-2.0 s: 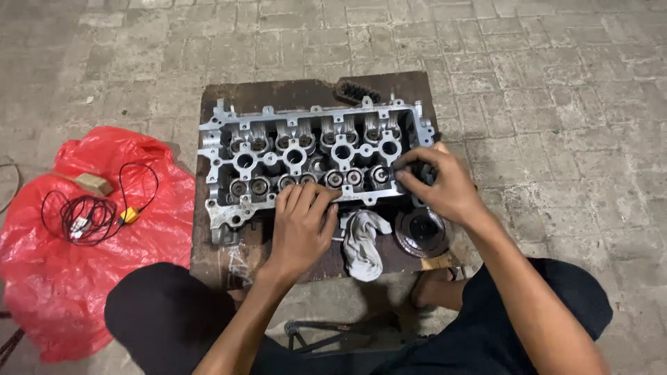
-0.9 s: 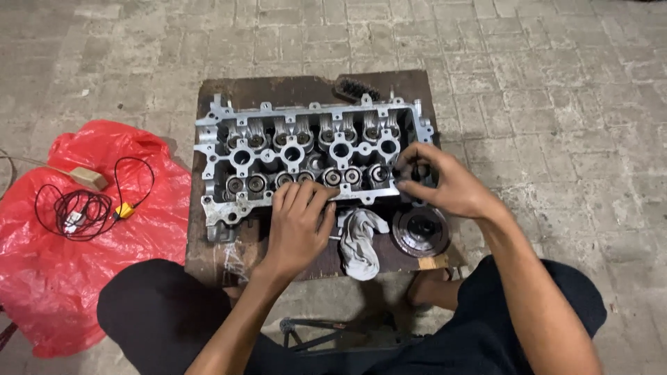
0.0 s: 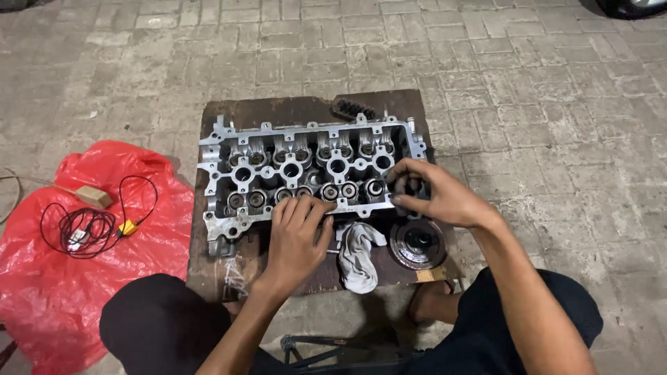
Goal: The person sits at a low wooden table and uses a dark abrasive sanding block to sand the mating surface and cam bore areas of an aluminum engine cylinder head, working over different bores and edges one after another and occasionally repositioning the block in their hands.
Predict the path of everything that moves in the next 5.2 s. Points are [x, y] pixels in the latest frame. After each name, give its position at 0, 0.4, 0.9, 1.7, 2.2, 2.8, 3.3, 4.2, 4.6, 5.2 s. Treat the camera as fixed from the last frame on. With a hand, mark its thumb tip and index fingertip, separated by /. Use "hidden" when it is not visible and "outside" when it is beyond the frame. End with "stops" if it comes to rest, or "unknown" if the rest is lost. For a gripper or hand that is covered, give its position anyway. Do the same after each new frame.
dark abrasive sanding block: [394, 189] [393, 183] [393, 187] [395, 179] [393, 187] [395, 183] [407, 171] [388, 185] [388, 185] [404, 169]
right hand: [397, 204]/[390, 186] [398, 194]/[390, 178] [395, 203]/[389, 180] [396, 190]/[393, 177] [397, 198]/[390, 181] [398, 195]/[393, 178] [403, 179]/[404, 158] [396, 196]/[387, 180] [388, 197]/[382, 180] [408, 169]/[404, 161]

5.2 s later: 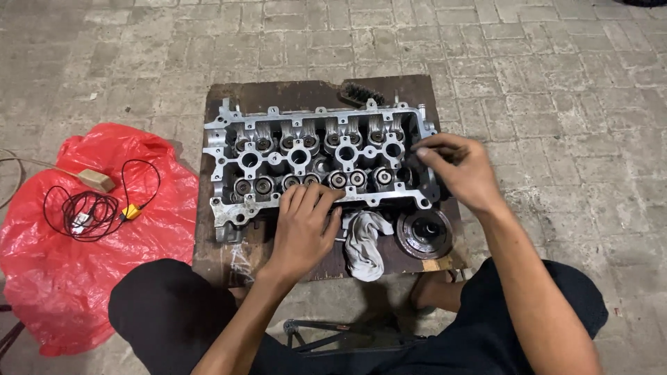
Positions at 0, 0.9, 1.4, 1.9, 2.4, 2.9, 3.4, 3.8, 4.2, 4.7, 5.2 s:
dark abrasive sanding block: [414, 157] [400, 171] [400, 178] [395, 173] [400, 178] [395, 171] [396, 183] [397, 182] [395, 173] [397, 184] [396, 172]
right hand: [418, 157]/[414, 148] [410, 184]/[404, 168] [406, 188]/[402, 178] [398, 184]/[399, 175] [403, 190]/[400, 174] [398, 182]/[395, 175] [403, 194]/[397, 180] [403, 192]/[399, 179] [397, 182]/[393, 175] [402, 192]/[396, 183] [396, 182]/[395, 175]

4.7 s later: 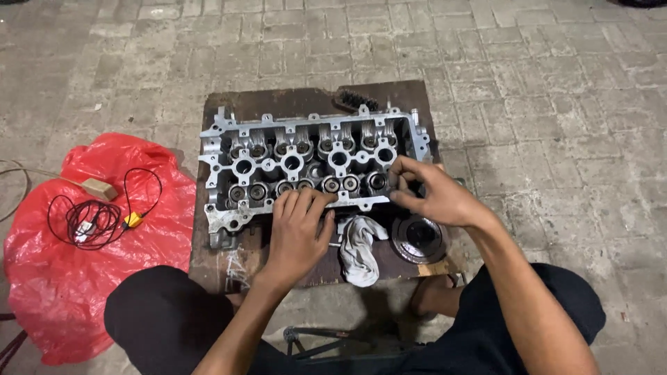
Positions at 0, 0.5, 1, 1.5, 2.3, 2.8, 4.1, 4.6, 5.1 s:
dark abrasive sanding block: [392, 187] [391, 176] [393, 183] [395, 179] [396, 181] [403, 169] [504, 143] [490, 149] [485, 152]
white cloth rag: [360, 251] [360, 251] [360, 251] [360, 251] [360, 251] [360, 251] [392, 200] [388, 189] [381, 200]
left hand: [329, 211]/[333, 201] [327, 212]/[331, 201] [328, 214]/[332, 202] [328, 213]/[332, 202] [329, 214]/[332, 203] [335, 216]/[336, 205] [387, 207]/[399, 198] [395, 205]/[403, 193] [381, 208]/[391, 207]
right hand: [397, 195]/[391, 187] [391, 186]/[389, 179] [398, 193]/[396, 185] [396, 186]/[394, 181] [399, 189]/[398, 183] [402, 173]/[400, 161] [513, 134]/[518, 122] [497, 137]/[501, 130] [492, 142]/[496, 133]

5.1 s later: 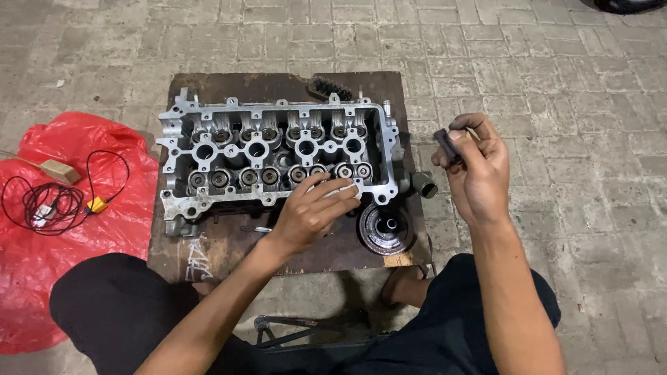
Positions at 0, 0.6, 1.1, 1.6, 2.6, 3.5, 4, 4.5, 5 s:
dark abrasive sanding block: [446, 145] [446, 148] [439, 150] [439, 151] [418, 153] [446, 159] [413, 160] [382, 162] [332, 192]
white cloth rag: [344, 192] [350, 184] [350, 188] [350, 188] [308, 223] [277, 225] [254, 220] [246, 214] [252, 198]
left hand: [345, 199]/[355, 199] [350, 192]/[362, 190] [351, 196]/[360, 197] [352, 204]/[354, 193] [344, 243]/[350, 242] [332, 258]/[334, 247] [325, 255]/[326, 240] [319, 257]/[322, 240] [304, 261]/[321, 240]
right hand: [453, 135]/[457, 126] [451, 137]/[457, 129] [443, 138]/[448, 130] [445, 140]/[449, 132] [421, 146]/[425, 134] [453, 153]/[459, 140] [433, 168]/[427, 146] [388, 171]/[388, 153] [340, 205]/[332, 192]

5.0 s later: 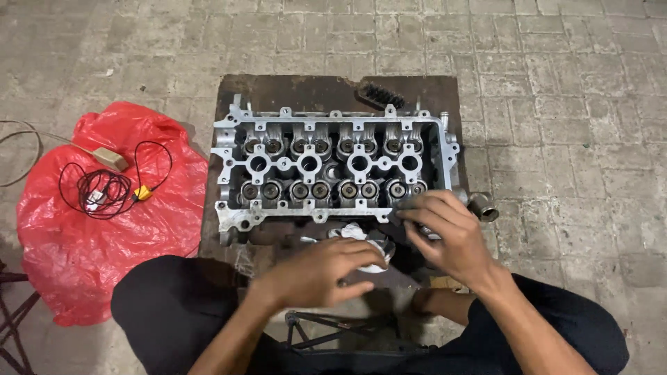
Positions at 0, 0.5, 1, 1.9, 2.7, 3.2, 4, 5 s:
dark abrasive sanding block: [397, 216] [402, 208] [404, 203] [411, 203] [419, 187] [407, 200] [401, 196] [384, 200]
left hand: [369, 287]/[382, 264] [303, 200]/[305, 187] [309, 208]/[316, 189] [321, 209]/[319, 195] stops
right hand: [404, 229]/[398, 216] [413, 211]/[409, 208] [421, 208]/[415, 207] [416, 203]/[421, 191] [421, 197]/[422, 175] [416, 204]/[403, 187] [410, 203]/[407, 199] [391, 204]/[400, 170]

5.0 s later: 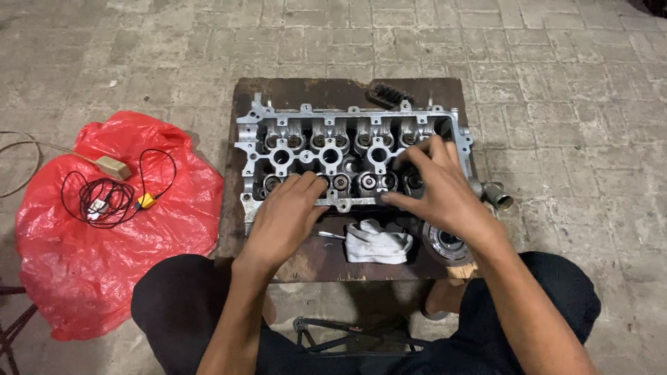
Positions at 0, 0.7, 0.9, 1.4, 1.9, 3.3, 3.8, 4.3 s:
right hand: [391, 201]/[398, 168] [400, 200]/[404, 171] [394, 199]/[400, 172] [392, 200]/[395, 194] [402, 201]/[403, 172] [382, 206]/[387, 150] [397, 203]/[395, 146] [387, 197]/[389, 146]

